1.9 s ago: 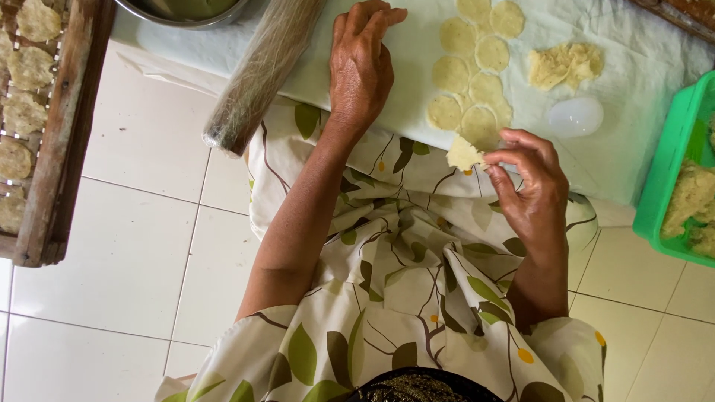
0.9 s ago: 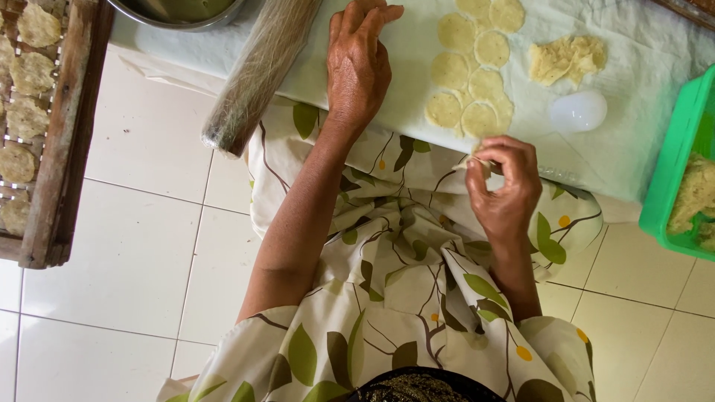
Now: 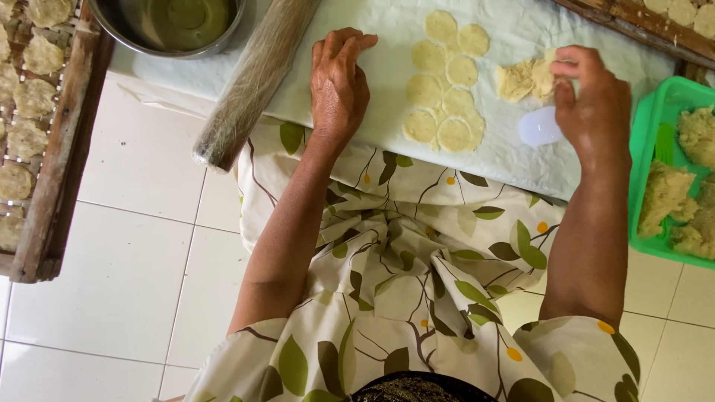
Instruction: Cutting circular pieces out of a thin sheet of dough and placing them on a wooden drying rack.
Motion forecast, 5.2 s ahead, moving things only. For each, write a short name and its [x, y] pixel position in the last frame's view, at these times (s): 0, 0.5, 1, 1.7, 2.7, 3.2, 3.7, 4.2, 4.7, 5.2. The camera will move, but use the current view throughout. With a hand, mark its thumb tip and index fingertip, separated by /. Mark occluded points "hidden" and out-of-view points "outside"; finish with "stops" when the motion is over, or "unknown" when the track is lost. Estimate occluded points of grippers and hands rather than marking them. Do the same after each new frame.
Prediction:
right hand: [562, 78]/[563, 56] [507, 70]/[469, 56] [503, 63]/[466, 49] [491, 54]/[469, 37] [458, 49]/[462, 51] [533, 67]/[541, 67] [543, 58]/[536, 50] [561, 76]/[542, 78] [578, 84]/[553, 78] [493, 90]/[456, 85]

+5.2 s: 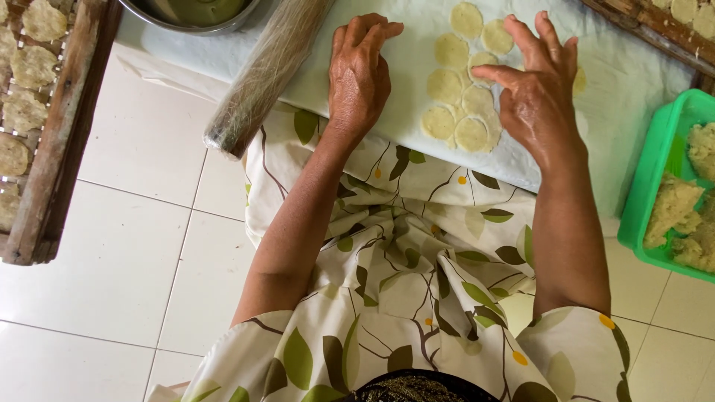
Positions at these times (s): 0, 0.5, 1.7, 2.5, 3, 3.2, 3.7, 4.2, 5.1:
right hand: [513, 91]/[477, 83] [500, 93]/[472, 92] [496, 83]/[475, 89] [563, 82]/[565, 78] [572, 81]/[574, 77] [584, 83]/[584, 77] [598, 88]/[590, 74] [478, 109]/[451, 110] [479, 118]/[468, 117]

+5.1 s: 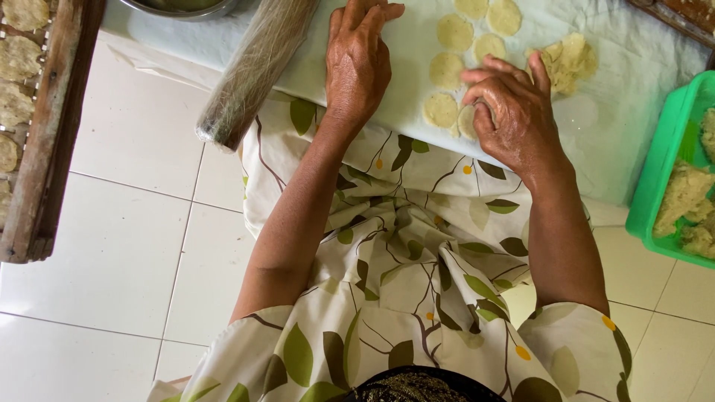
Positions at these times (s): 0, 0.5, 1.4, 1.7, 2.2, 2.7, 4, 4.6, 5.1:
narrow dough trimming: hidden hidden hidden [501, 114] [501, 114] [498, 114] [503, 146] hidden hidden
tiny dough scrap: hidden hidden hidden hidden hidden hidden [494, 131] [492, 127] [487, 153]
right hand: [485, 104]/[473, 104] [472, 115]/[472, 102] [509, 129]/[500, 121] [609, 64]/[617, 45] [615, 90]/[592, 62] [515, 125]/[503, 105] [526, 156]/[523, 142] [498, 136]/[499, 129] [498, 164]/[499, 156]

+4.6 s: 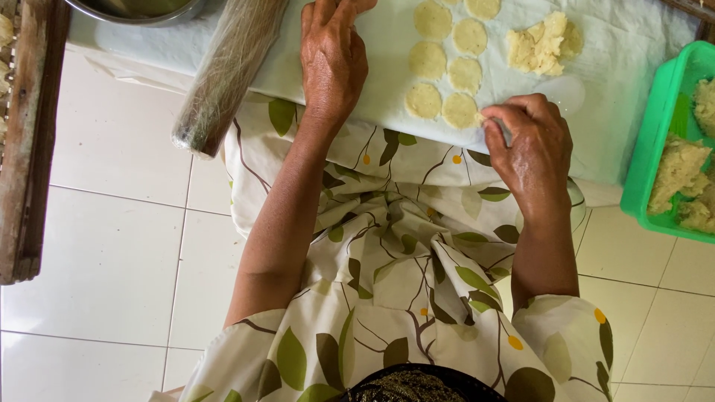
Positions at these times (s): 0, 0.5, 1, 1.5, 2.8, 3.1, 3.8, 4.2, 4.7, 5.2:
tiny dough scrap: [479, 117] [476, 144] [568, 53] hidden hidden hidden hidden hidden hidden hidden
left hand: [344, 37]/[366, 1] [342, 36]/[365, 3] [345, 36]/outside [343, 37]/[370, 3] [373, 49]/[382, 14] [371, 56]/[396, 16] [368, 57]/[401, 25] [368, 58]/[400, 23] [372, 61]/[404, 24] [373, 62]/[405, 25]
right hand: [487, 125]/[488, 119] [489, 154]/[489, 146] [575, 58]/[575, 49] [603, 58]/[579, 48] outside unknown

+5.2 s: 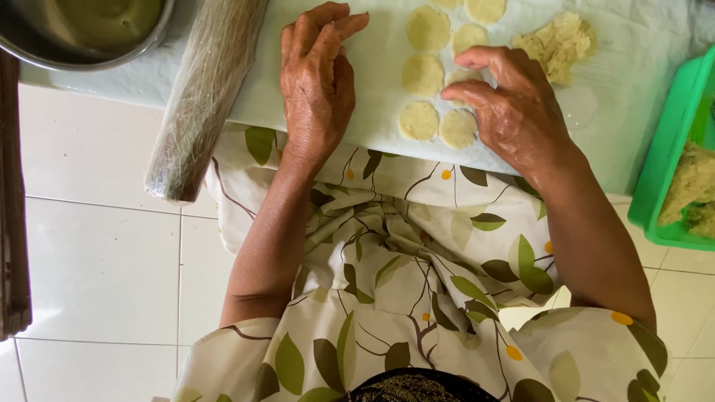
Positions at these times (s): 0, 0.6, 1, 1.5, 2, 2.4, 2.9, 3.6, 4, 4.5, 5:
left hand: [328, 61]/[358, 19] [326, 60]/[357, 22] [326, 61]/[356, 20] [324, 61]/[354, 23] [325, 62]/[355, 24] [318, 65]/[351, 20] [302, 75]/[332, 34] [288, 66]/[310, 26] [288, 46]/[315, 1] [300, 34]/outside [299, 29]/outside
right hand: [479, 97]/[451, 98] [483, 84]/[456, 90] [502, 75]/[472, 78] [477, 113]/[491, 106] [488, 99]/[491, 100] [495, 96]/[503, 96] [556, 93]/[552, 93] [507, 80]/[507, 78] outside outside outside

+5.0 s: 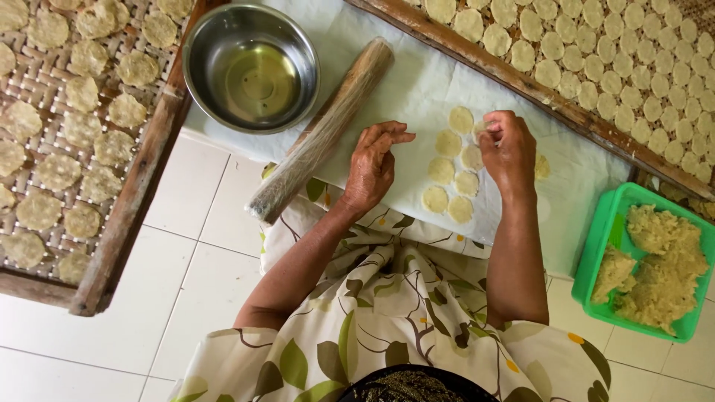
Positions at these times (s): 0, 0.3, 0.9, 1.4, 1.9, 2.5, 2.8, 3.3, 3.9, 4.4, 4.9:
thin round dough disc: [460, 119] [460, 119] [461, 113] [461, 107] [468, 119] [474, 118] [467, 123] [419, 138] [414, 148] stops
left hand: [380, 158]/[409, 137] [377, 156]/[407, 132] [378, 158]/[408, 135] [380, 157]/[410, 135] [379, 156]/[408, 134] [376, 157]/[406, 136] [381, 150]/[403, 123] [383, 118]/[406, 107] [395, 133]/[413, 120] stops
right hand: [483, 133]/[489, 117] [469, 121]/[475, 112] [462, 111]/[463, 100] [448, 112]/[460, 96] [470, 114]/[473, 99] [481, 117]/[482, 101] [479, 121]/[477, 104] [444, 143]/[437, 126] [445, 141]/[436, 125] [431, 149]/[436, 128] [430, 150]/[436, 127]

